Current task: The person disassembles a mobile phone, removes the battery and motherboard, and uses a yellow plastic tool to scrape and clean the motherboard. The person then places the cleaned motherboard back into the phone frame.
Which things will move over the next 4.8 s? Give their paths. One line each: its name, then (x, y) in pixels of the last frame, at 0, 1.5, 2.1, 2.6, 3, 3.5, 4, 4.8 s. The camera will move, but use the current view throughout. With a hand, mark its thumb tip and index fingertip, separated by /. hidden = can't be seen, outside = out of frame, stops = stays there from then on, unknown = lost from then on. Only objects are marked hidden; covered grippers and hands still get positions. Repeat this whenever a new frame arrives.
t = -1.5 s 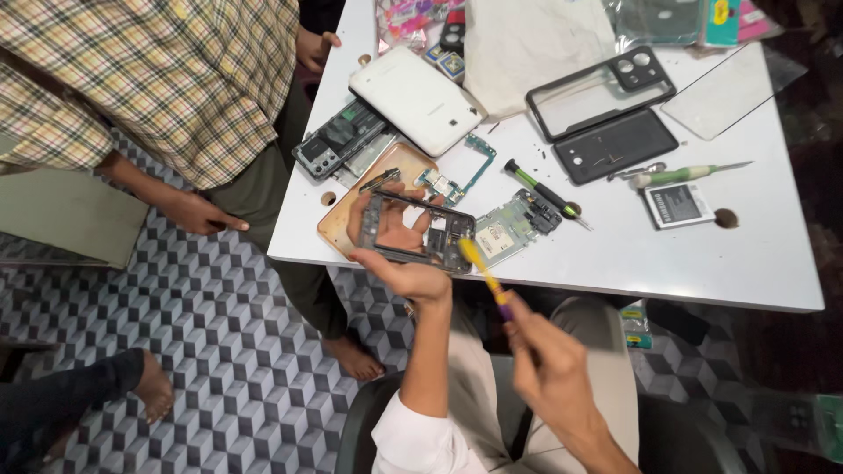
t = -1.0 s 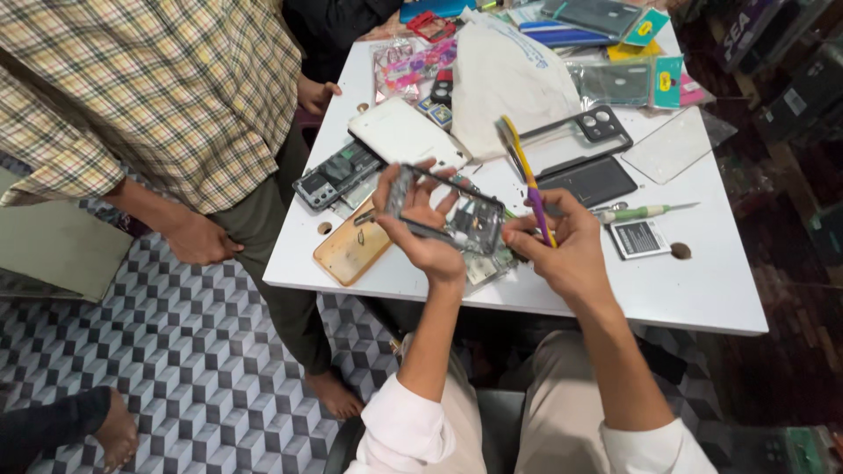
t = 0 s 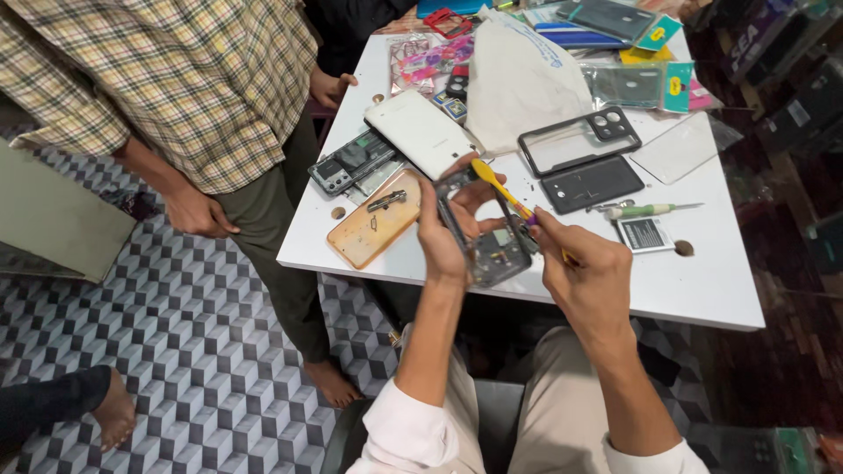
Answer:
black phone mid-frame: (481, 226) (473, 192) (464, 186) (484, 198) (459, 184) (480, 200) (447, 231) (471, 240)
yellow and purple toothbrush: (532, 221) (474, 224) (473, 222) (491, 220) (488, 250) (482, 232) (534, 197) (547, 210)
left hand: (419, 182)/(475, 158) (404, 151)/(458, 133) (403, 152)/(450, 129) (420, 157)/(473, 140) (406, 157)/(463, 135) (417, 167)/(473, 147) (408, 167)/(476, 172) (421, 176)/(522, 189)
right hand: (540, 236)/(538, 212) (488, 271)/(467, 218) (491, 267)/(472, 221) (509, 265)/(484, 219) (509, 279)/(485, 233) (508, 281)/(486, 234) (562, 203)/(532, 188) (570, 211)/(543, 196)

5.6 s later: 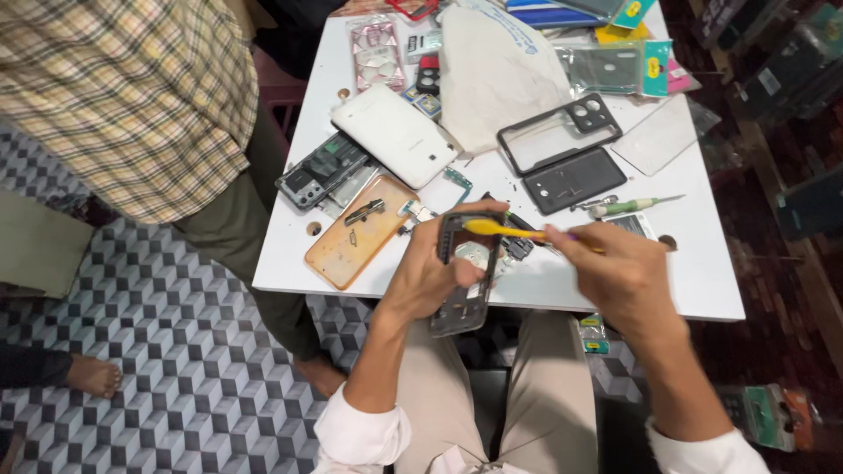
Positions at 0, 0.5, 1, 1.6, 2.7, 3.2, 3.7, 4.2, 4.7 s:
black phone mid-frame: (466, 273) (476, 276) (482, 276) (464, 291) (454, 246) (424, 246) (435, 234) (436, 231) (405, 222)
yellow and purple toothbrush: (551, 236) (548, 245) (538, 248) (546, 254) (535, 287) (525, 287) (512, 290) (484, 266) (486, 279)
left hand: (494, 259)/(505, 213) (488, 268)/(510, 213) (484, 272)/(511, 212) (448, 289)/(501, 222) (454, 241)/(448, 194) (330, 231)/(401, 179) (348, 240)/(417, 198) (408, 267)/(403, 186) (321, 223)/(373, 181)
right hand: (576, 243)/(544, 223) (583, 253)/(551, 232) (571, 259)/(543, 240) (579, 255)/(549, 241) (540, 306)/(533, 275) (528, 299)/(521, 270) (518, 318)/(509, 280) (491, 308)/(485, 265) (489, 306)/(482, 262)

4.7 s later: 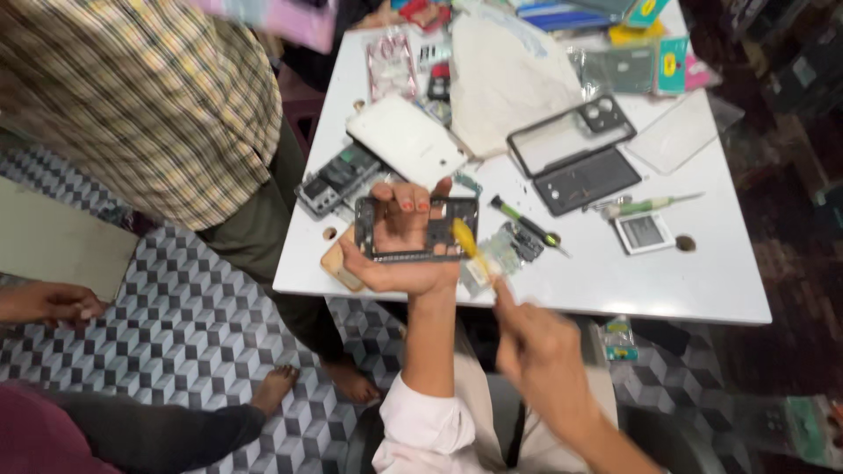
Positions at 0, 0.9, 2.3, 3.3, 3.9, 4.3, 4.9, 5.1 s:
black phone mid-frame: (416, 229) (420, 215) (438, 255) (376, 338) (462, 277) (474, 261) (450, 241) (454, 246)
yellow and purple toothbrush: (498, 284) (553, 241) (692, 202) (679, 202) stops
silver metal plate with label: (491, 261) (491, 261) (491, 261) (483, 255) (559, 202) (566, 203) (591, 193) (595, 191)
left hand: (335, 233)/(384, 190) (341, 232)/(386, 203) (394, 300)/(403, 276) (356, 362)/(357, 367) (454, 310)/(454, 253) (462, 300)/(469, 228) (428, 273)/(434, 211) (429, 278)/(436, 218)
right hand: (504, 311)/(495, 267) (551, 260)/(551, 232) (689, 219)/(692, 200) (520, 265)/(507, 255) (594, 207)/(596, 209) (599, 209)/(600, 210) (624, 209)/(622, 210) (629, 208)/(628, 209)

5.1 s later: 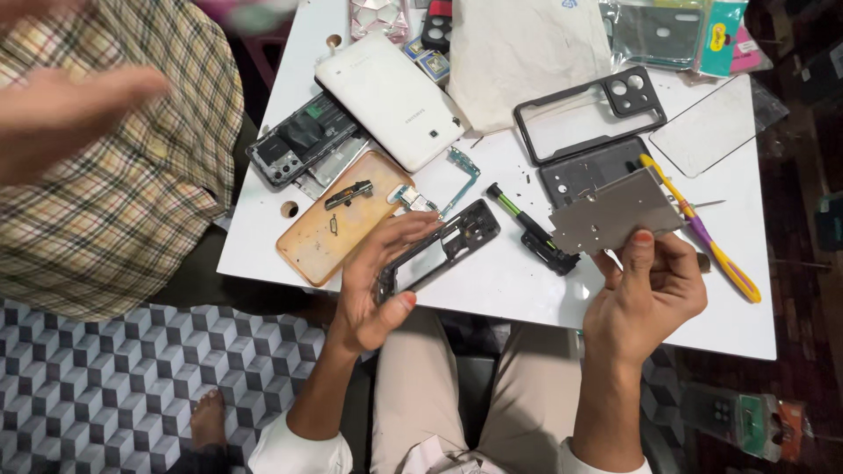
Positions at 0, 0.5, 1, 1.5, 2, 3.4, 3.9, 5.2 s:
black phone mid-frame: (439, 252) (466, 269) (470, 262) stops
silver metal plate with label: (615, 215) (612, 219) (611, 246) (458, 339) (459, 347) (454, 374) (457, 374) (450, 391)
left hand: (409, 300)/(422, 223) (450, 320)/(464, 236) (425, 307)/(417, 271) (428, 356)/(438, 327) (427, 363)/(434, 336) (417, 358)/(437, 344) (431, 356)/(440, 354) (459, 394)/(442, 396)
right hand: (646, 235)/(642, 232) (634, 236)/(645, 231) (629, 256)/(650, 255) (470, 369)/(471, 367) (512, 341)/(521, 315) (503, 353)/(509, 327) (507, 357)/(516, 332) (495, 387)/(513, 362)

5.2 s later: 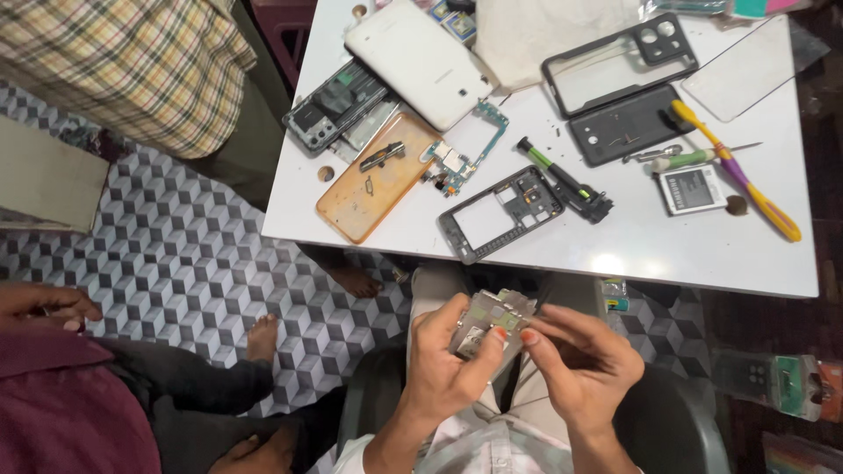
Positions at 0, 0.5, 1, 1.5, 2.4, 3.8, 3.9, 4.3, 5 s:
silver metal plate with label: (490, 327) (471, 304) (505, 313) (537, 316) (541, 365) (538, 372) (538, 370) (524, 352) (501, 246)
small black speaker module: (587, 203) (591, 206) (602, 228) (591, 285) (555, 321) (541, 335) (541, 333) (530, 320) (567, 292)
left hand: (498, 333)/(481, 336) (484, 303)/(480, 302) (520, 309)/(513, 306) (537, 306)/(547, 281) (514, 346)/(538, 333) (537, 335)/(543, 350) (535, 330)/(538, 351) (522, 317)/(503, 348) (488, 263)/(494, 210)
right hand: (532, 331)/(549, 306) (589, 224)/(614, 195) (620, 248)/(619, 229) (595, 302)/(605, 281) (584, 336)/(600, 306) (557, 350)/(567, 326) (555, 346)/(567, 323) (548, 335)/(553, 315) (592, 297)/(597, 276)

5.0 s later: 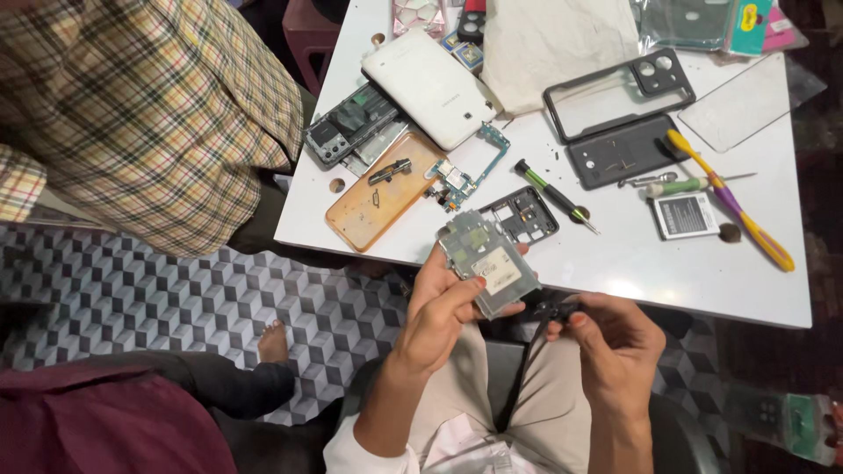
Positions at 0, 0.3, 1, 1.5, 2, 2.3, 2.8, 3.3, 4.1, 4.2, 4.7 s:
silver metal plate with label: (486, 262) (490, 247) (481, 256) (484, 276) (483, 283) (469, 274) (485, 284) (359, 251) (578, 289) (608, 265) (609, 229)
small black speaker module: (555, 311) (532, 317) (557, 316) (545, 302) (541, 314) (539, 325) (531, 335) (629, 226) (597, 217) (597, 217) hidden
left hand: (473, 278)/(481, 228) (484, 270)/(487, 215) (485, 276)/(474, 228) (492, 298)/(472, 251) (491, 305)/(470, 257) (476, 294)/(461, 247) (484, 308)/(474, 257) (371, 263)/(351, 229) (571, 317)/(574, 270) (562, 294)/(538, 228) (473, 277)/(432, 213)
right hand: (576, 316)/(582, 296) (553, 333)/(558, 327) (558, 327)/(587, 298) (543, 323)/(547, 305) (537, 336)/(561, 296) (556, 338)/(546, 304) (549, 344)/(560, 326) (640, 240)/(661, 221) (610, 288)/(618, 262) (629, 270)/(642, 248) (623, 238)/(652, 195)

